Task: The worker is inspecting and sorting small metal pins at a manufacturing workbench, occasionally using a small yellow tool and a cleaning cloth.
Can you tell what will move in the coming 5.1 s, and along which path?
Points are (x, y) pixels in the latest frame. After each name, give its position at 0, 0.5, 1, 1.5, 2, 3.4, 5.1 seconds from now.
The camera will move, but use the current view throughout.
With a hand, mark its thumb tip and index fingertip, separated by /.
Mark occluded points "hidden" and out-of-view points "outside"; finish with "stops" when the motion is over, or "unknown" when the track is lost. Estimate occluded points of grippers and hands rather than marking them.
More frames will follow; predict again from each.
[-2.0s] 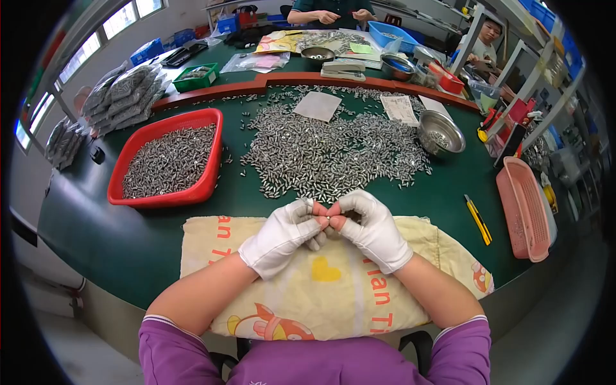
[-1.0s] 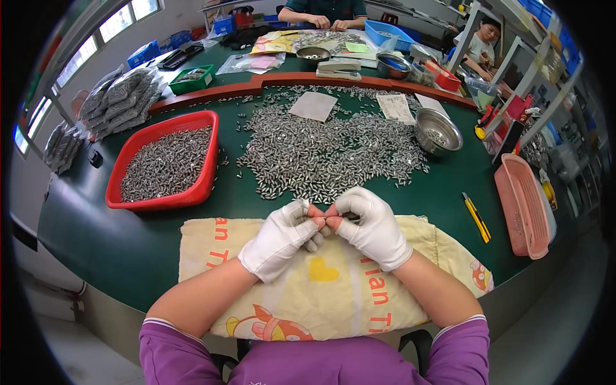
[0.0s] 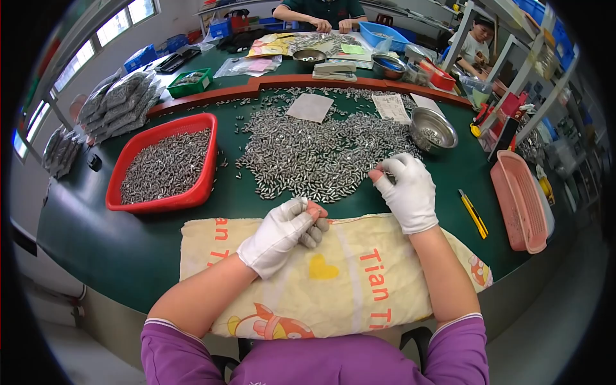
yellow printed cloth: (327, 277) (327, 277) (327, 277) (327, 277) (325, 292) (337, 280) (449, 316)
left hand: (318, 209)/(321, 214) (314, 207)/(319, 212) (315, 208)/(317, 213) (302, 233)/(305, 238) (303, 240)/(307, 246) (178, 236)/(189, 240) (180, 235)/(188, 239)
right hand: (382, 170)/(384, 168) (341, 214)/(335, 202) (353, 200)/(349, 194) (350, 279)/(342, 253) (356, 324)/(357, 301) (278, 238)/(276, 221) (478, 291)/(488, 278)

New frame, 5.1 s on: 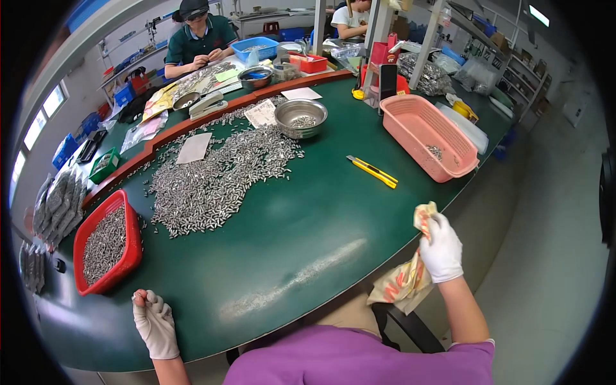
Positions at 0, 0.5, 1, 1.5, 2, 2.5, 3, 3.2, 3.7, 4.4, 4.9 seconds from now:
yellow printed cloth: (408, 274) (484, 224) (388, 71) (365, 99) (371, 134) (375, 135) (389, 149) stops
loose pile of small metal pins: (214, 176) (214, 176) (214, 176) (214, 176) (214, 176) (214, 176) (214, 176) (214, 176) (214, 176) (208, 191) (223, 195)
left hand: (134, 294)/(141, 295) (149, 273)/(157, 275) (178, 247)/(187, 254) (182, 248)/(190, 250) (182, 248)/(189, 253) (181, 248)/(189, 253) (193, 247)/(202, 251) (220, 241)/(225, 242) (214, 238)/(223, 243) (216, 236)/(224, 240) (228, 240)/(235, 245)
right hand: (425, 238)/(429, 222) (490, 199)/(488, 195) (403, 46)/(423, 29) (400, 95)/(392, 82) (384, 155)/(385, 148) (388, 149)/(387, 142) (367, 149)/(364, 128) (244, 236)/(236, 227) (251, 189)/(245, 176) (224, 202)/(222, 188) (234, 152)/(235, 143)

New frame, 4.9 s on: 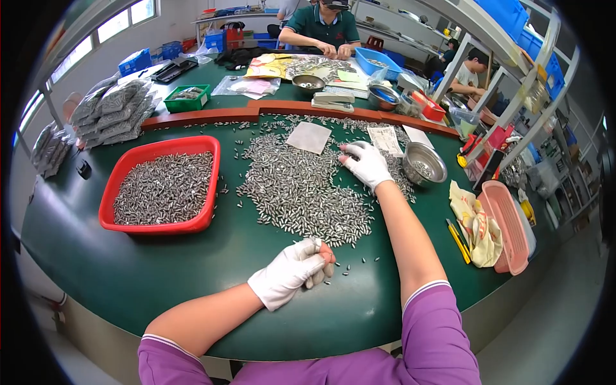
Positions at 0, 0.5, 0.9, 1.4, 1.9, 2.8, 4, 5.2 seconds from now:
yellow utility knife: (458, 242) (458, 242) (458, 242) (458, 242) (458, 242) (458, 242) (454, 229) (328, 332)
loose pile of small metal pins: (308, 193) (302, 197) (305, 201) (307, 202) (312, 208) stops
left hand: (331, 254)/(331, 260) (331, 257)/(331, 260) (332, 256)/(332, 260) (320, 249)/(323, 254) (326, 256)/(328, 258) (321, 254)/(327, 259) (324, 305)/(323, 302) (296, 320)/(295, 317)
right hand: (340, 159)/(342, 149) (325, 211)/(319, 195) (281, 177)/(275, 164) (311, 230)/(303, 220) (344, 252)/(344, 244) (343, 263)/(341, 253) (452, 234)/(457, 231) (334, 342)/(322, 320)

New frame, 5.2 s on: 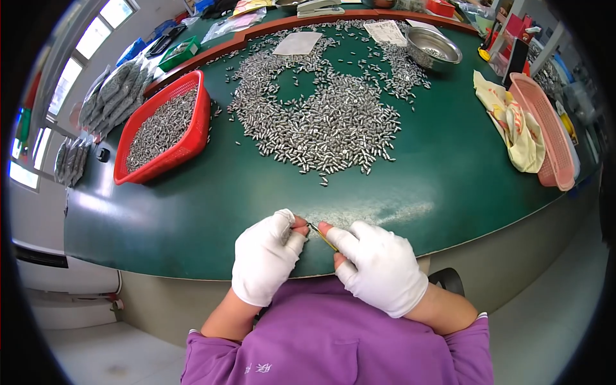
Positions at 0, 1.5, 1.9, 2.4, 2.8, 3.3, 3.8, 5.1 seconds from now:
yellow utility knife: (329, 242) hidden (460, 162) (460, 162) (456, 155) (367, 254) (329, 250) (460, 148)
left hand: (300, 231)/(299, 228) (273, 137)/(280, 154) (285, 160)/(290, 160) (319, 200)/(319, 190) (307, 200)/(302, 198) (298, 239)/(292, 234) (297, 245)/(292, 242) (259, 207)/(263, 220)
right hand: (343, 258)/(325, 228) (416, 155)/(413, 136) (333, 189)/(337, 188) (319, 198)/(318, 185) (462, 159)/(471, 148) (379, 276)/(370, 235) (350, 285)/(330, 246) (473, 183)/(465, 145)

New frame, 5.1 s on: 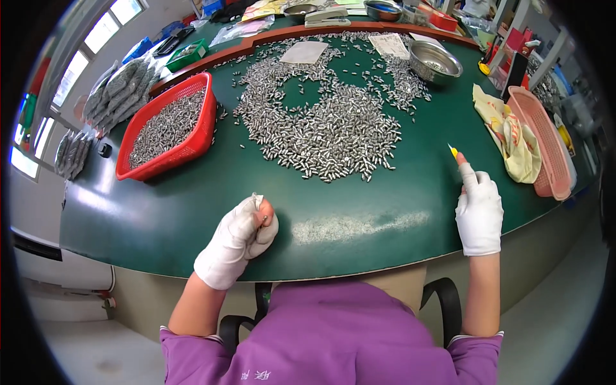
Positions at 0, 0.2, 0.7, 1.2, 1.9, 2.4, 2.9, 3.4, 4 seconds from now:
yellow utility knife: (458, 159) (460, 156) (463, 171) (463, 171) (470, 169) (360, 261) (335, 257) (331, 257) (457, 173)
left hand: (262, 209)/(264, 223) (268, 162)/(275, 187) (280, 173)/(287, 168) (308, 200)/(311, 191) (307, 227)/(310, 219) (306, 243)/(305, 231) (301, 253)/(298, 248) (301, 258)/(297, 253) (259, 213)/(262, 216)
right hand: (470, 193)/(463, 156) (455, 176)/(454, 154) (335, 186)/(337, 180) (312, 200)/(312, 190) (472, 177)/(479, 169) (368, 289)/(363, 251) (353, 290)/(338, 254) (352, 290)/(333, 254) (465, 209)/(460, 176)

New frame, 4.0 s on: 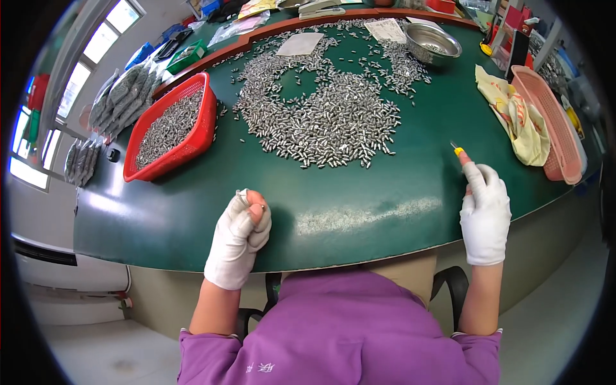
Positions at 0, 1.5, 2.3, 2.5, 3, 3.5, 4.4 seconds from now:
yellow utility knife: (462, 156) (486, 164) stops
left hand: (258, 204)/(262, 207) (305, 177)/(314, 176) (300, 169)/(309, 174) (295, 163)/(305, 167) (305, 175)/(308, 174) stops
right hand: (473, 195)/(467, 160) (321, 179)/(316, 168) (328, 168)/(322, 157) (332, 164)/(330, 155) (320, 176)/(324, 163) (320, 177)/(321, 168) (322, 171)/(321, 163)

